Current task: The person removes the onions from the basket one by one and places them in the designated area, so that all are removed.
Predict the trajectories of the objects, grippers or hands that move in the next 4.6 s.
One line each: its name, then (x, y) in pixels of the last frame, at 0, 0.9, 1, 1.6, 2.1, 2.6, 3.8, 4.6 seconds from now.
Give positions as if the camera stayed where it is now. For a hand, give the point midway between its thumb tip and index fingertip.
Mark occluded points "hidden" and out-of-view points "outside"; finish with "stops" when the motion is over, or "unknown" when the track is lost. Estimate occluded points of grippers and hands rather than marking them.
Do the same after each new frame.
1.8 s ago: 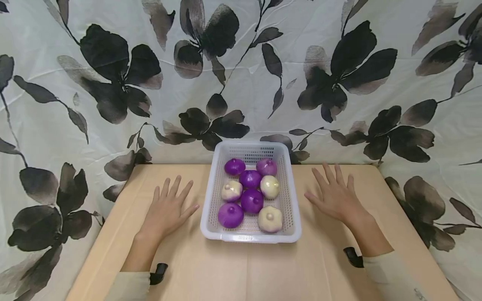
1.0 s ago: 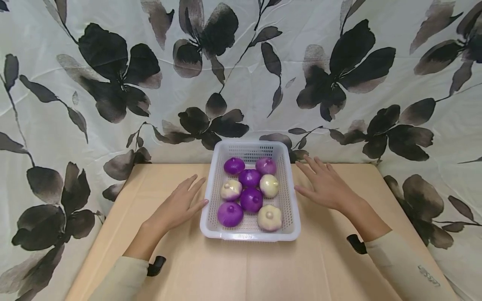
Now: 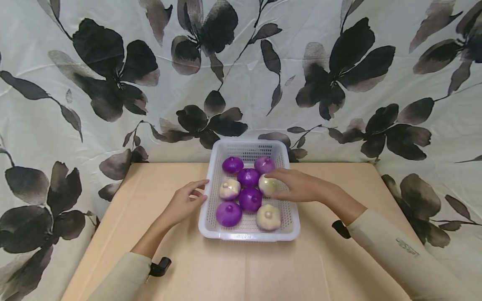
cream onion with purple tinge: (268, 217) (269, 218) (269, 218) (269, 220) (270, 218) (267, 206) (309, 163) (303, 170)
right hand: (266, 187) (265, 213) (265, 214) (265, 221) (265, 221) (264, 208) (308, 160) (304, 166)

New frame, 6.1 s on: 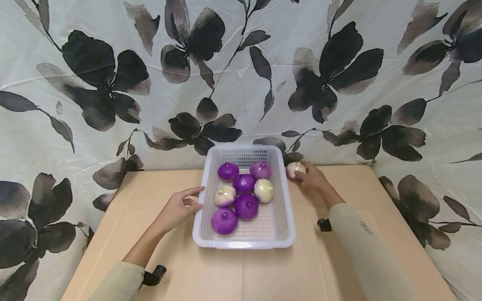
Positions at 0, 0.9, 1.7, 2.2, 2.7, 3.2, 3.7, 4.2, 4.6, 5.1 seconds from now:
right hand: (299, 166) (303, 161) (272, 170) (249, 188) (242, 200) (245, 203) (245, 210) (245, 215) (244, 218) (247, 212)

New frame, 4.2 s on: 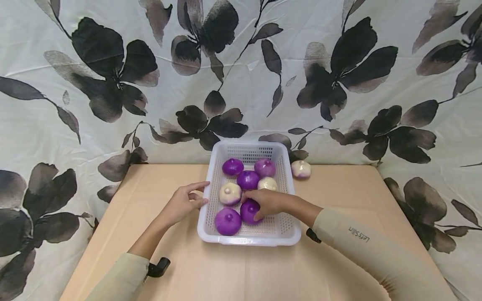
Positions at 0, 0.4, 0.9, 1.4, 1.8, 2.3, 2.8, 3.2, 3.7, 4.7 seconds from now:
dark purple onion: (252, 212) (252, 214) (256, 209) (273, 187) (304, 168) (331, 162) (330, 169) stops
right hand: (248, 213) (247, 216) (250, 211) (268, 186) (301, 166) (330, 156) (333, 163) (333, 165) (333, 164) (329, 155)

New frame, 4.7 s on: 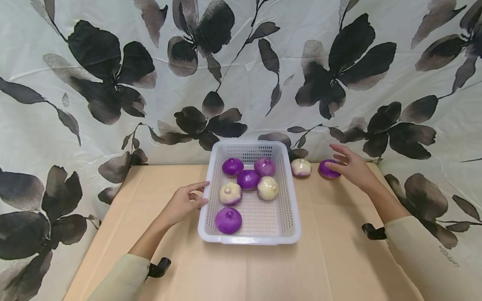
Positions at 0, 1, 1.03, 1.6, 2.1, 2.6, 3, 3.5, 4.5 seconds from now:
large bright purple onion: (228, 221) (228, 221) (228, 221) (228, 221) (229, 219) (228, 222) (228, 222) (229, 221) (263, 201)
right hand: (328, 154) (249, 184) (247, 186) (228, 210) (225, 218) (223, 224) (223, 224) (224, 223) (259, 201)

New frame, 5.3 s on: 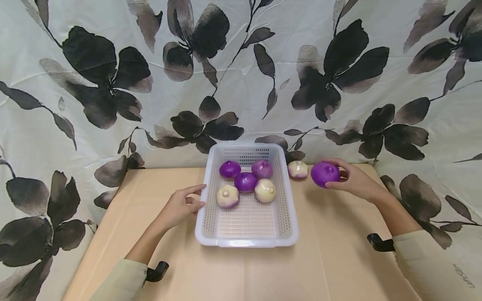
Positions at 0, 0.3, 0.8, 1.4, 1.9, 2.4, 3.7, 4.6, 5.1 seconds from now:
large bright purple onion: (325, 174) (342, 168) (359, 168) (357, 173) stops
pale yellow-white onion: (264, 191) (264, 191) (264, 191) (264, 191) (264, 191) (264, 191) (264, 191) (265, 190) (263, 201)
right hand: (324, 173) (341, 165) (363, 164) (362, 170) (363, 169) (366, 171) (279, 168) (260, 187) (261, 197)

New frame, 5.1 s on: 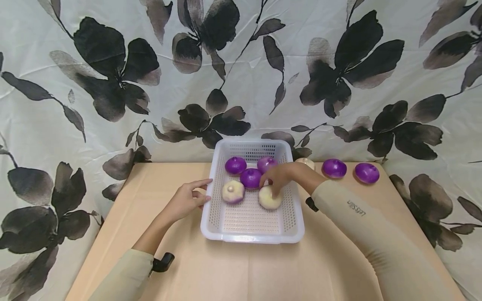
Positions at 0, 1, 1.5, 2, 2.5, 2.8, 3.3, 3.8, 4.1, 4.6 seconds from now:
pale yellow-white onion: (270, 197) (266, 211) (264, 214) (265, 206) (278, 183) (297, 178) (315, 180) (311, 189) stops
right hand: (267, 193) (259, 213) (258, 219) (256, 208) (272, 181) (293, 174) (314, 175) (314, 184) (311, 185) (310, 185)

